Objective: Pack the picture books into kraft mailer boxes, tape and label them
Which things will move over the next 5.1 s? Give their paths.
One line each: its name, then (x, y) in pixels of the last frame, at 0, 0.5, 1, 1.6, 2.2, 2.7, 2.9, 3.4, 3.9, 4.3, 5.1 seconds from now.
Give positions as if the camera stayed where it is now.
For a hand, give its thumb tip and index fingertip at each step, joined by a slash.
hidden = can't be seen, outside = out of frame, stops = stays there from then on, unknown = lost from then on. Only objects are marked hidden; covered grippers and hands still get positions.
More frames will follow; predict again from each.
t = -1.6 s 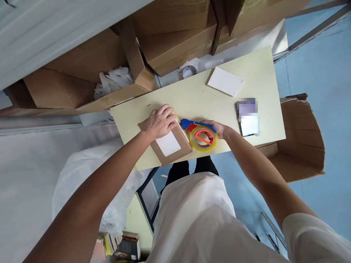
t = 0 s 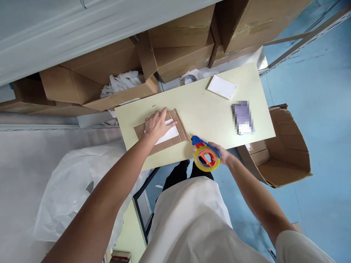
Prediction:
kraft mailer box: (162, 131) (166, 122) (167, 123) (166, 122) (157, 124) (159, 131) (159, 131) (159, 132) (160, 133) (164, 134) (167, 135)
blue and orange tape dispenser: (206, 155) (194, 117) (196, 125) (196, 144) (195, 126) (206, 125) (208, 126) (212, 128) (214, 126) hidden outside
left hand: (176, 122)/(167, 109) (171, 119)/(157, 101) (174, 119)/(165, 97) (164, 119)/(147, 104) (178, 127)/(169, 102) (180, 138)/(174, 112) (180, 138)/(175, 113) (181, 137)/(173, 111) (167, 145)/(157, 123) (176, 144)/(161, 124) (162, 157)/(140, 144)
right hand: (207, 142)/(202, 145) (199, 108)/(192, 113) (201, 114)/(194, 121) (203, 135)/(195, 138) (198, 115)/(193, 121) (190, 114)/(193, 116) unknown

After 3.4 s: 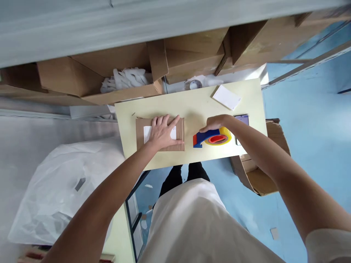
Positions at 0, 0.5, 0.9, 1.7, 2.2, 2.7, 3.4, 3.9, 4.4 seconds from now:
kraft mailer box: (160, 134) (161, 136) (165, 138) (168, 139) (171, 142) (177, 142) (181, 139) (182, 139) (180, 141)
blue and orange tape dispenser: (213, 137) (224, 140) hidden outside stops
left hand: (183, 142)/(178, 116) (168, 150)/(161, 127) (178, 150)/(165, 128) (161, 161)/(139, 145) (159, 163)/(154, 151) (156, 152)/(158, 146) (162, 147)/(163, 142) (161, 145)/(152, 134) (200, 117)/(197, 107)
right hand: (200, 127)/(205, 125) (235, 166)/(234, 132) unknown

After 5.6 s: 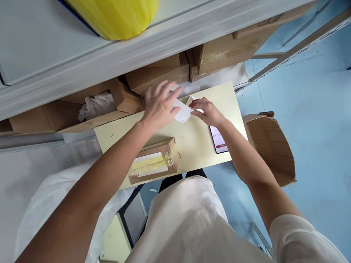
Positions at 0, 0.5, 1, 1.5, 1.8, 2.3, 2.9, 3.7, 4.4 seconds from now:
white adhesive label: (182, 110) (178, 116) (177, 116) (169, 121) (161, 156) (123, 206) (102, 240) (101, 235) (97, 230)
left hand: (178, 107)/(181, 97) (188, 111)/(187, 116) (185, 108)/(184, 111) (173, 106)/(173, 109) (161, 139)/(163, 140) (116, 225)/(125, 210) outside/(115, 242) (101, 256)/(116, 238) (111, 245)/(123, 238)
right hand: (190, 113)/(190, 114) (188, 116)/(190, 117) (191, 119)/(189, 114) (203, 120)/(199, 115) (170, 151)/(171, 130) (123, 227)/(105, 222) (116, 253)/(98, 254) (117, 251)/(105, 250) (111, 258)/(112, 248)

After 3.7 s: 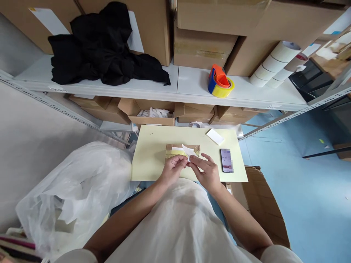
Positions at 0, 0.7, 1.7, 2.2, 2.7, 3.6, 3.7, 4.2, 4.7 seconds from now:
white adhesive label: (189, 152) (186, 150) (197, 158) (200, 151) (198, 156) (193, 155) (190, 156) (186, 164) (183, 154)
label backing paper: hidden hidden (177, 155) (153, 128) (158, 108) hidden hidden hidden hidden
left hand: (188, 159)/(188, 162) (189, 161)/(190, 165) (167, 152)/(165, 155) (148, 124)/(149, 126) (153, 109)/(156, 107) (184, 158)/(183, 161) (181, 156)/(179, 158) (173, 163)/(172, 166) (174, 154)/(173, 156)
right hand: (191, 165)/(187, 161) (191, 164)/(190, 161) (208, 157)/(210, 161) (211, 156)/(212, 159) (204, 158)/(204, 163) (195, 164)/(192, 158) (200, 161)/(200, 155) (200, 162)/(200, 166) (195, 153)/(195, 155)

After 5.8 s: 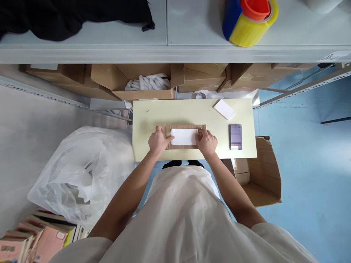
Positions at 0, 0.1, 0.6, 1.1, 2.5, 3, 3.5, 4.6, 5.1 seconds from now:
kraft mailer box: (185, 137) (185, 137) (184, 136) (184, 137) (188, 144) (248, 175) (307, 198) (259, 168) hidden
white adhesive label: (184, 137) (184, 136) (184, 135) (185, 137) (188, 144) (251, 177) (312, 200) hidden hidden
left hand: (173, 137)/(164, 131) (171, 138)/(163, 132) (181, 143)/(182, 129) (178, 147)/(180, 133) (172, 144)/(171, 135) (239, 168)/(239, 151) (302, 193)/(299, 178) (199, 165)/(195, 159) (156, 192)/(153, 181)
right hand: (198, 135)/(199, 133) (201, 135)/(203, 130) (186, 144)/(191, 130) (185, 154)/(191, 139) (208, 147)/(207, 145) (269, 195)/(264, 189) unknown

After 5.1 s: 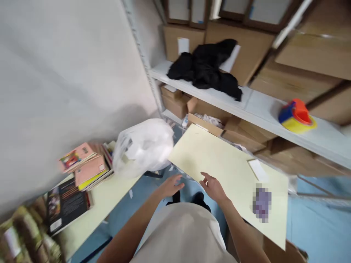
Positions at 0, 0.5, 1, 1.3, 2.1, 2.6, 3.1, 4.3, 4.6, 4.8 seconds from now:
pink picture book: (76, 156) (76, 156) (76, 156) (76, 156) (75, 171) (85, 175) (168, 177) (226, 167) (227, 157) (229, 159)
left hand: (184, 184)/(184, 176) (118, 193)/(116, 189) (72, 220)/(71, 215) (60, 207)/(58, 200) (49, 177)/(53, 181) (59, 193)/(66, 192) (155, 187)/(156, 186) (211, 162)/(214, 164) (215, 161)/(221, 161) (217, 162)/(218, 162)
right hand: (203, 181)/(201, 173) (142, 173)/(139, 173) (93, 197)/(90, 197) (81, 179)/(71, 170) (82, 165)/(74, 168) (85, 164)/(95, 156) (178, 168)/(177, 170) (236, 154)/(232, 149) (245, 152)/(242, 155) (248, 151)/(247, 154)

